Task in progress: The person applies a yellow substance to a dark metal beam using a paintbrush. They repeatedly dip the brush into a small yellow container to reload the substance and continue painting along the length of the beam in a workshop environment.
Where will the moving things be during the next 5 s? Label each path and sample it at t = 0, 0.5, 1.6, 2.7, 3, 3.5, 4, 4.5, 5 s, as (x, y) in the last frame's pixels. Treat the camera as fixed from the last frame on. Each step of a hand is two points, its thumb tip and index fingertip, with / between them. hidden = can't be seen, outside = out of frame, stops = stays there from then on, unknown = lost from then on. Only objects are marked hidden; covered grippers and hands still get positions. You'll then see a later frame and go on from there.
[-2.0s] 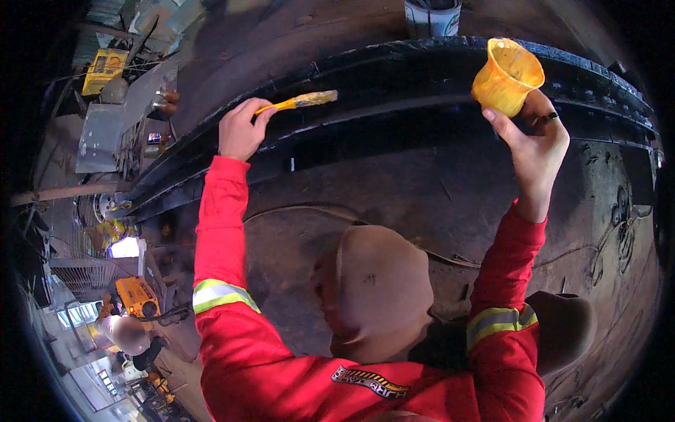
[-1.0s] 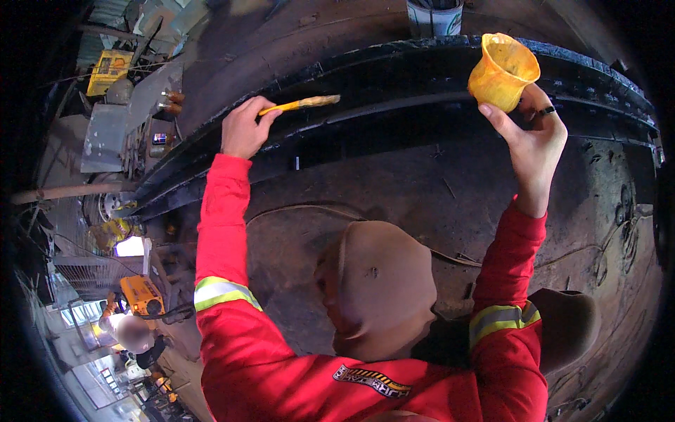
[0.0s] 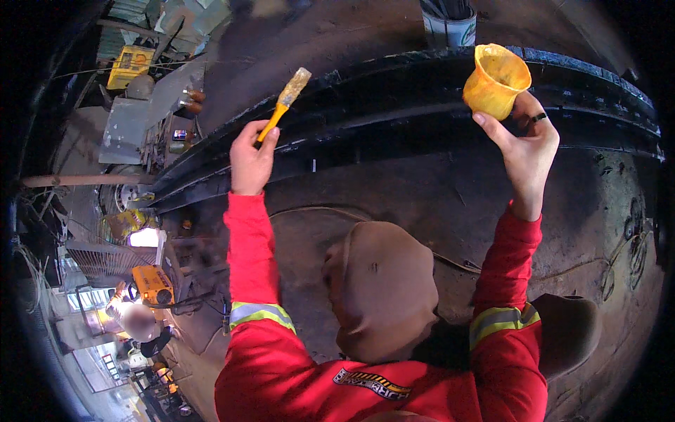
yellow-handled paintbrush: (285, 103) (308, 104) (309, 106) (315, 88) (380, 81) (326, 92) (462, 78) (409, 69) (463, 62)
small yellow plastic container: (497, 81) (502, 82) (511, 82) (538, 83) (555, 94) (578, 106) (575, 104) (589, 117) (600, 127)
left hand: (277, 127)/(272, 126) (298, 135)/(294, 111) (303, 131)/(299, 116) (311, 105)/(305, 103) (372, 95)/(364, 95) (326, 109)/(318, 105) (446, 93)/(444, 82) (397, 88)/(394, 75) (457, 71)/(445, 67)
right hand: (476, 115)/(504, 85) (481, 117)/(509, 85) (490, 116)/(516, 86) (515, 113)/(543, 90) (536, 119)/(566, 101) (562, 126)/(584, 116) (557, 122)/(583, 113) (571, 133)/(597, 127) (582, 138)/(605, 138)

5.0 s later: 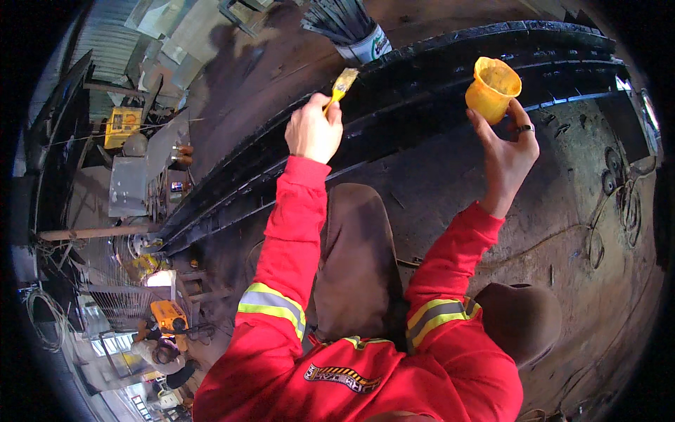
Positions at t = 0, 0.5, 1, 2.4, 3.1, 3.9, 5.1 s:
yellow-handled paintbrush: (339, 92) (324, 100) (353, 81) (353, 88) (333, 76) (341, 75) (304, 95)
left hand: (333, 103)/(325, 103) (322, 110)/(312, 112) (351, 96)/(345, 102) (340, 99)/(336, 94) (312, 82)/(309, 74) (311, 73)/(317, 68) (291, 108)/(287, 102)
right hand: (471, 112)/(506, 98) (475, 112)/(510, 99) (479, 111)/(514, 100) (475, 112)/(510, 102) (469, 112)/(505, 100) (467, 112)/(503, 101) (454, 115)/(488, 91)

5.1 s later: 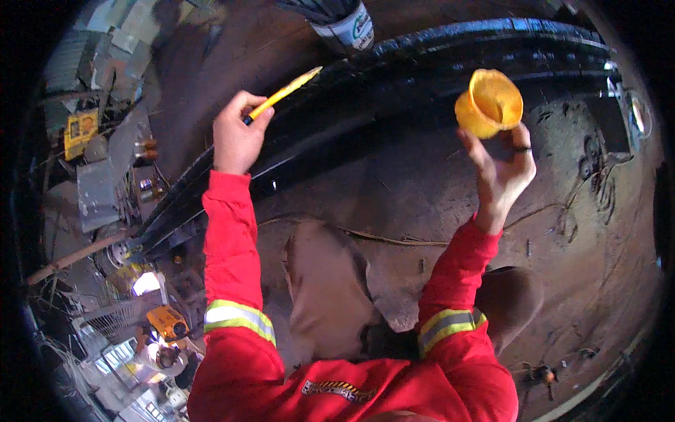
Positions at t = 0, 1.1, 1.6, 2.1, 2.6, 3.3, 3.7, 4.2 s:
yellow-handled paintbrush: (283, 94) (95, 133) outside (200, 41) (146, 87) (100, 97) (203, 135) (221, 167)
small yellow plastic container: (488, 104) (225, 82) (264, 4) (265, 3) (192, 27) outside outside (299, 7)
left hand: (270, 111)/(264, 104) (87, 159)/(86, 136) (141, 9)/(146, 4) (164, 61)/(175, 68) (120, 113)/(129, 120) (74, 126)/(89, 118) (184, 144)/(188, 141) (208, 173)/(209, 170)
right hand: (455, 129)/(493, 108) (240, 116)/(229, 33) (293, 15)/outside (294, 11)/outside (197, 45)/outside (251, 17)/outside (304, 16)/outside (287, 38)/(301, 8)

